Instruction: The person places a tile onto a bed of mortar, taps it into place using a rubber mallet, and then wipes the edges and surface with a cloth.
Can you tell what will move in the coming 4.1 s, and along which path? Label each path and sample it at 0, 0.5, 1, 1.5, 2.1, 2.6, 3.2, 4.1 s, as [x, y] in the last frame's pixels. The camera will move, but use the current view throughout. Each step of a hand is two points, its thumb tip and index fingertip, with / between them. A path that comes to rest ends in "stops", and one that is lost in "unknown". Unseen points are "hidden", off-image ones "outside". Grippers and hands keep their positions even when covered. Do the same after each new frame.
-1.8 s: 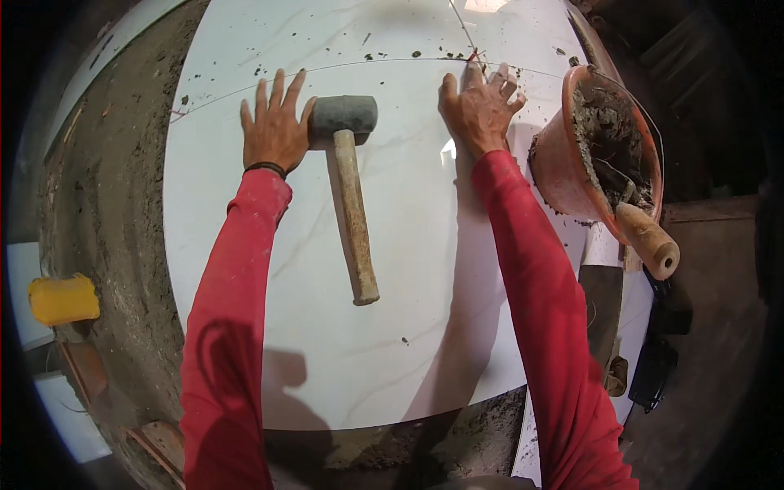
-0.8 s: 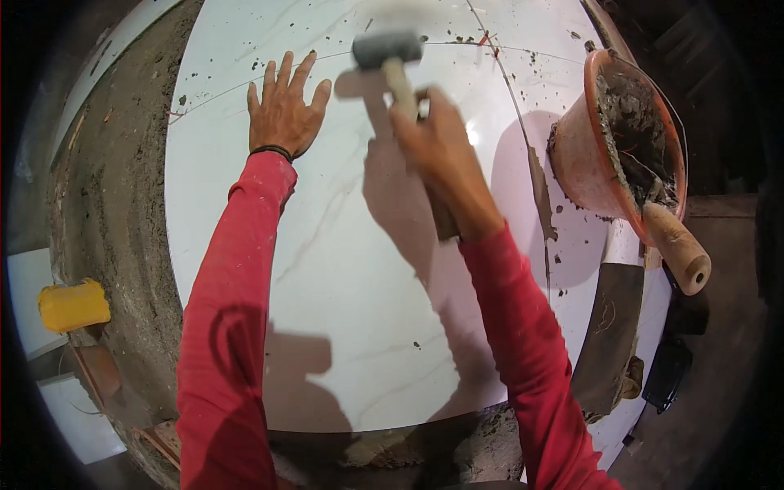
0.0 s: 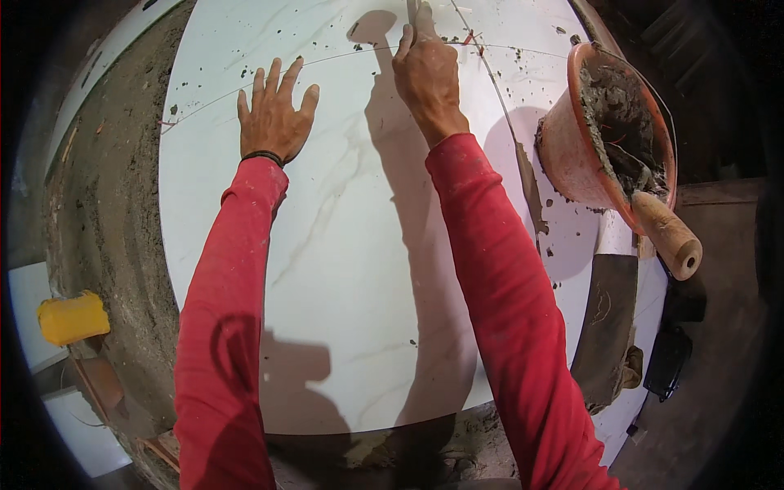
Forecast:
rubber mallet with wooden handle: [414, 15] [402, 16] outside outside outside outside outside outside
right hand: [404, 33]/[413, 21] [392, 31]/[408, 16] [389, 14]/outside outside outside outside outside outside

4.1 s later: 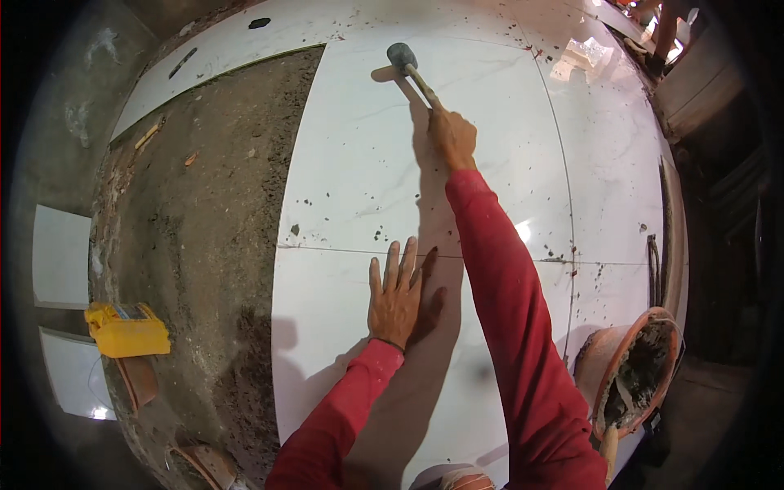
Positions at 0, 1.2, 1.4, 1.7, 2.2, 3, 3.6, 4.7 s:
rubber mallet with wooden handle: [424, 89] [432, 116] [433, 117] [429, 117] [439, 107] [484, 38] [444, 84] [423, 103]
left hand: [421, 286]/[428, 255] [375, 63]/[360, 48] [360, 70]/[346, 54] [349, 69]/[332, 54] [386, 112]/[365, 89] [364, 96]/[340, 86] [364, 98]/[339, 85] [353, 66]/[336, 52]
right hand: [430, 111]/[435, 104] [453, 139]/[465, 130] [453, 140]/[466, 130] [450, 141]/[462, 130] [458, 125]/[463, 121] [468, 55]/[465, 69] [442, 103]/[451, 114] [442, 121]/[463, 117]

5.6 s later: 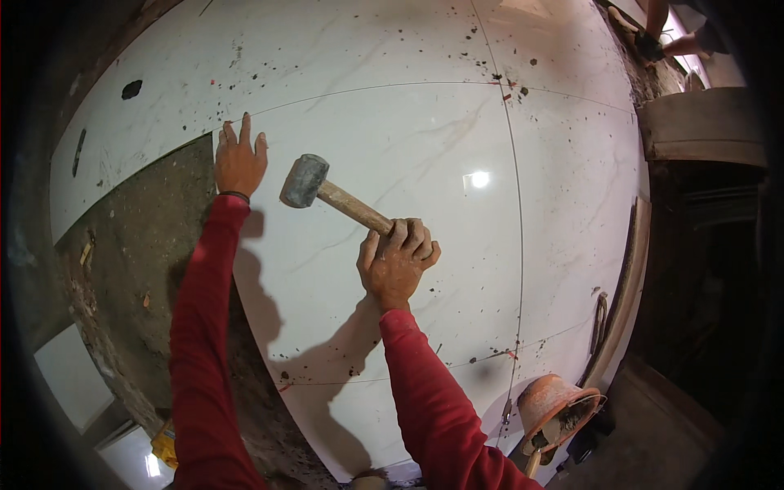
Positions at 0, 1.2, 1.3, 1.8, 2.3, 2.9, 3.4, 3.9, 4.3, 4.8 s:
rubber mallet with wooden handle: [348, 205] [333, 199] [337, 200] [334, 203] [342, 202] [355, 209] [331, 198] stops
left hand: [261, 134]/[243, 110] [472, 116]/[456, 79] [480, 123]/[471, 86] [501, 115]/[490, 83] [502, 120]/[494, 88] [497, 289]/[515, 247] [483, 337]/[513, 321] [480, 343]/[506, 338] [483, 349]/[507, 347] [488, 345]/[510, 342]
right hand: [376, 236]/[399, 222] [370, 244]/[393, 225] [370, 245]/[392, 225] [369, 253]/[383, 236] [374, 249]/[382, 232] [359, 230]/[387, 216] [434, 418]/[435, 416] [438, 417]/[438, 416] [430, 418]/[430, 415] [427, 422]/[431, 414]

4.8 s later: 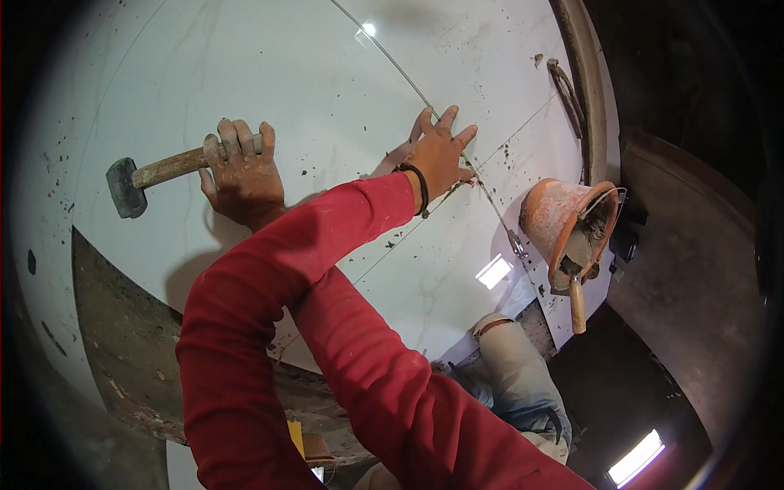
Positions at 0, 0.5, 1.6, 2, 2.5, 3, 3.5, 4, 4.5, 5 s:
rubber mallet with wooden handle: [178, 165] [173, 170] [190, 221] [190, 221] [195, 188] [413, 343] [424, 345] [435, 343] [438, 327] [438, 322]
left hand: [442, 184]/[466, 166] [174, 242]/[163, 227] [327, 299]/[291, 309] [333, 300]/[295, 313] [330, 303]/[291, 318] [333, 308]/[293, 320] [331, 308]/[290, 321] [330, 309]/[289, 321] [326, 306]/[297, 307] [367, 264]/[333, 262]
right hand: [433, 302]/[434, 288] [206, 171]/[213, 136] [354, 259]/[348, 230] [340, 248]/[332, 215] [239, 163]/[241, 139] [435, 319]/[438, 314] [443, 319]/[447, 314] [450, 321]/[452, 317] [457, 306]/[461, 298] [461, 302]/[466, 293]

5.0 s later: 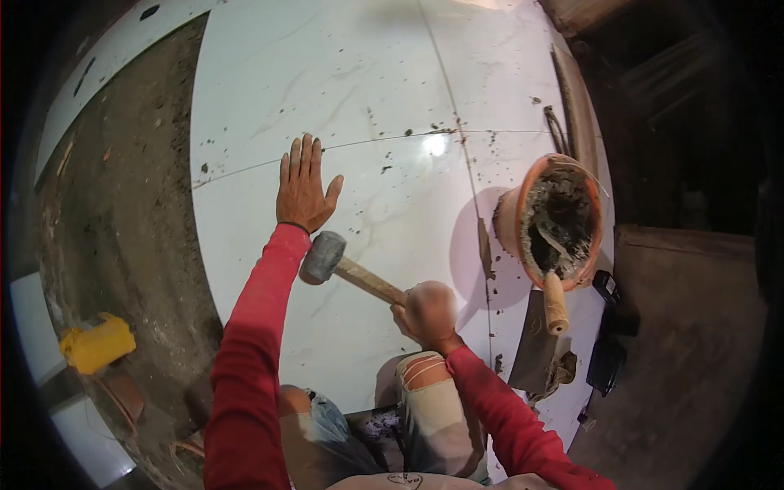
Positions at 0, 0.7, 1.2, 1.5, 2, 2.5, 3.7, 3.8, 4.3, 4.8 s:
rubber mallet with wooden handle: [361, 277] [361, 273] [364, 275] [360, 273] [369, 277] [365, 269] [348, 294] stops
left hand: [333, 177]/[314, 141] [413, 155]/[406, 113] [438, 152]/[446, 120] [435, 162]/[444, 130] [445, 185]/[449, 150] [461, 198]/[467, 164] [470, 299]/[489, 279] [468, 310]/[489, 292] [469, 327]/[486, 308] [468, 377]/[484, 358]
right hand: [397, 308]/[408, 293] [395, 308]/[405, 294] [394, 310]/[403, 294] [393, 309]/[402, 294] [390, 302]/[400, 292] [389, 299]/[401, 288] [394, 404]/[402, 392] [399, 406]/[407, 394] [442, 419]/[449, 407] [509, 425]/[510, 414]

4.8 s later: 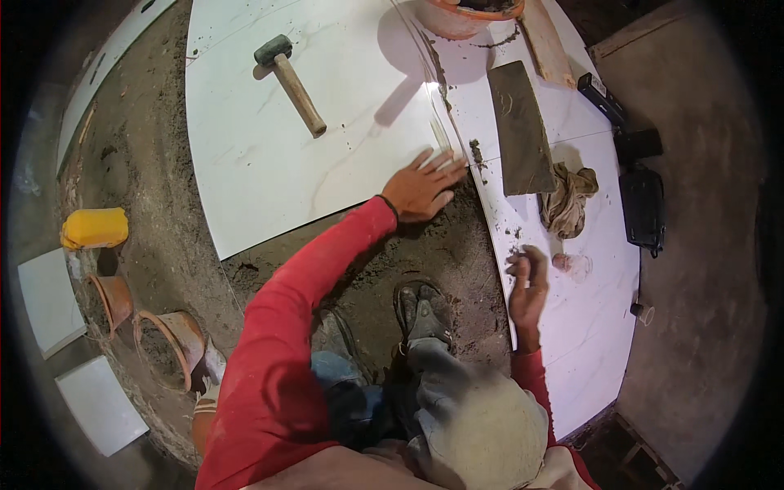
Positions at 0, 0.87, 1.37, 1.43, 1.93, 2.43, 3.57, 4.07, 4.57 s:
dirty brown cloth: [568, 198] [568, 183] [467, 99] [376, 112] [237, 106] [364, 2] [374, 12] [437, 79] [400, 39]
left hand: [451, 195]/[464, 168] [187, 319]/[174, 299] [203, 207]/[194, 187] [227, 166]/[219, 145] [277, 188]/[252, 156] [220, 269]/[202, 248] [282, 279]/[276, 261] [300, 270]/[295, 242] [290, 293]/[282, 267]
right hand: [524, 258]/[523, 247] [555, 187]/[577, 175] [481, 121]/[505, 91] [398, 119]/[418, 83] [239, 86]/[256, 70] [329, 2]/outside [355, 14]/outside [409, 86]/[432, 65] [389, 49]/[399, 24]

